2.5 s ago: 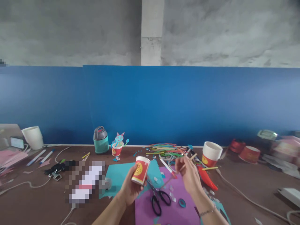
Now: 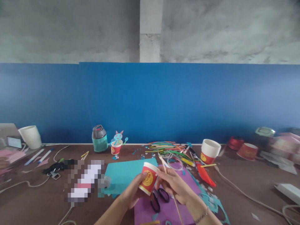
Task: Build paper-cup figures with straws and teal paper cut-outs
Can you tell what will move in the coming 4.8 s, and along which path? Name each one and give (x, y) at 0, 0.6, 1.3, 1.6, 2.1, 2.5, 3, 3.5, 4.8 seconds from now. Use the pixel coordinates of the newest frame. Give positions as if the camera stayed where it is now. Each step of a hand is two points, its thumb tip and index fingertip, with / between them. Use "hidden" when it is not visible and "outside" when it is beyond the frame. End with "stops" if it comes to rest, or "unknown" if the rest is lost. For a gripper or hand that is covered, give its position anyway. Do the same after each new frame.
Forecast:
red paper cup with yellow logo: (149, 179) (148, 178) (137, 165) (136, 166) (138, 168) (138, 168) (134, 166) stops
long wooden stick: (172, 189) (171, 189) (174, 184) (173, 191) (156, 200) (157, 202) (172, 191) hidden (175, 191)
black-handled scissors: (157, 197) (157, 197) (157, 197) (157, 197) (157, 197) (157, 197) (157, 197) (156, 187) (148, 192)
left hand: (146, 172)/(153, 179) (148, 173)/(154, 177) (139, 163)/(141, 164) (132, 161)/(138, 162) (133, 163)/(142, 167) (135, 162)/(143, 168) (133, 160)/(138, 164) (128, 161)/(134, 161) (131, 160)/(137, 163)
right hand: (156, 171)/(156, 176) (158, 177)/(155, 171) (169, 158)/(165, 163) (158, 170)/(156, 177) (144, 182)/(144, 195) (144, 181)/(143, 193) (163, 182)/(156, 175) (161, 185)/(154, 166) (151, 190)/(140, 176)

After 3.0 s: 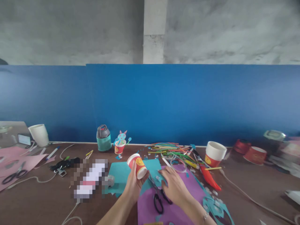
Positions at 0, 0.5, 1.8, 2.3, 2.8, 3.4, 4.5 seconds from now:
red paper cup with yellow logo: (137, 166) (134, 165) (136, 166) (137, 164) (137, 164) (137, 164) (131, 161)
black-handled scissors: (159, 195) (159, 187) (152, 193) (159, 183) (160, 182) (160, 183) (155, 195)
left hand: (136, 160)/(141, 164) (131, 161)/(137, 161) (134, 160)/(140, 163) (137, 159)/(139, 159) (138, 160)/(139, 160) (137, 161)/(139, 160) (129, 158)/(133, 156)
right hand: (166, 183)/(159, 176) (164, 187)/(157, 167) (154, 191)/(143, 177) (152, 180)/(146, 175) (153, 177)/(146, 174) (152, 179)/(146, 174) (158, 191)/(147, 181)

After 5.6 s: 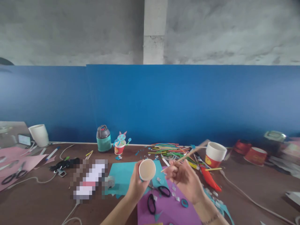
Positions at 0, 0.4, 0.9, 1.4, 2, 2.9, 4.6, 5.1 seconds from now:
red paper cup with yellow logo: (147, 171) (151, 174) (150, 173) (151, 174) (152, 175) (142, 164) (130, 161) (132, 164)
long wooden stick: (185, 157) (170, 166) (185, 173) (185, 184) (169, 181) (134, 159) (137, 173) (143, 175)
left hand: (148, 176)/(144, 162) (152, 180)/(148, 165) (150, 180)/(148, 165) (150, 180)/(148, 165) (153, 180)/(150, 166) (149, 169)/(146, 162) (131, 159)/(134, 158) (132, 160)/(135, 161)
right hand: (183, 158)/(170, 165) (164, 171)/(162, 174) (179, 172)/(174, 176) (173, 182)/(168, 180) (163, 181)/(157, 177) (164, 174)/(161, 173) (141, 170)/(140, 172) (146, 179)/(144, 188)

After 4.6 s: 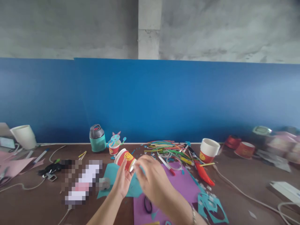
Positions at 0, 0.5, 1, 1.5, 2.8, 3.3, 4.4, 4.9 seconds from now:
red paper cup with yellow logo: (126, 160) (128, 163) (127, 162) (125, 160) (122, 161) (131, 161) (130, 166) (130, 166)
long wooden stick: (133, 172) (138, 174) (140, 173) (142, 175) (150, 169) (154, 172) (165, 186) (165, 186)
small bunch of yellow, pale and green straws: hidden hidden hidden hidden hidden hidden (151, 175) (145, 179)
left hand: (127, 158)/(130, 157) (128, 159)/(131, 159) (127, 158)/(130, 158) (124, 157)/(127, 156) (119, 159)/(125, 157) (137, 164)/(130, 159) (147, 181)/(148, 166) (145, 179)/(149, 171)
right hand: (137, 169)/(136, 171) (142, 177)/(140, 186) (140, 175)/(140, 182) (141, 174)/(139, 178) (157, 170)/(156, 177) (168, 174)/(164, 176) (159, 175)/(156, 178) (174, 153)/(171, 154)

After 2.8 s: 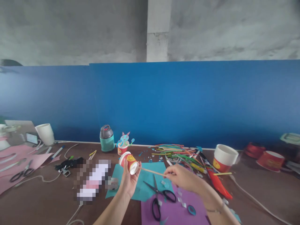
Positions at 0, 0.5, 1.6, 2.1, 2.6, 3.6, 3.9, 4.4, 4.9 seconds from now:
red paper cup with yellow logo: (129, 163) (139, 164) (138, 169) stops
long wooden stick: (158, 174) (163, 177) (174, 193) (174, 193) (174, 193) (174, 193) (174, 193) hidden hidden
small bunch of yellow, pale and green straws: hidden hidden (159, 180) (153, 184) (149, 177) (155, 183) (155, 183) (158, 183) (162, 189)
left hand: (127, 160)/(133, 159) (144, 167)/(137, 161) (155, 186)/(156, 170) (152, 184)/(157, 176) (153, 172)/(158, 174) (159, 166)/(160, 173) (159, 168)/(160, 173) (159, 169)/(162, 170) (166, 175)/(168, 180)
right hand: (166, 176)/(165, 182) (178, 181)/(173, 183) (168, 181)/(164, 184) (184, 158)/(181, 159) (172, 153)/(171, 157) (186, 159)/(183, 159) (181, 152)/(178, 154) (163, 183)/(153, 177) (168, 166)/(165, 170)

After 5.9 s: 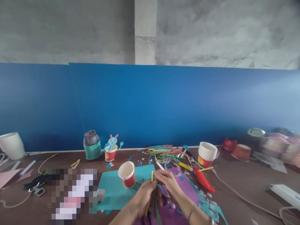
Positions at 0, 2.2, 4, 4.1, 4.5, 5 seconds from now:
small bunch of yellow, pale and green straws: (153, 194) (154, 199) (152, 186) (151, 187) (143, 193) (135, 192)
small roll of clear tape: (99, 196) (99, 196) (108, 186) (135, 167) (156, 169) (152, 174)

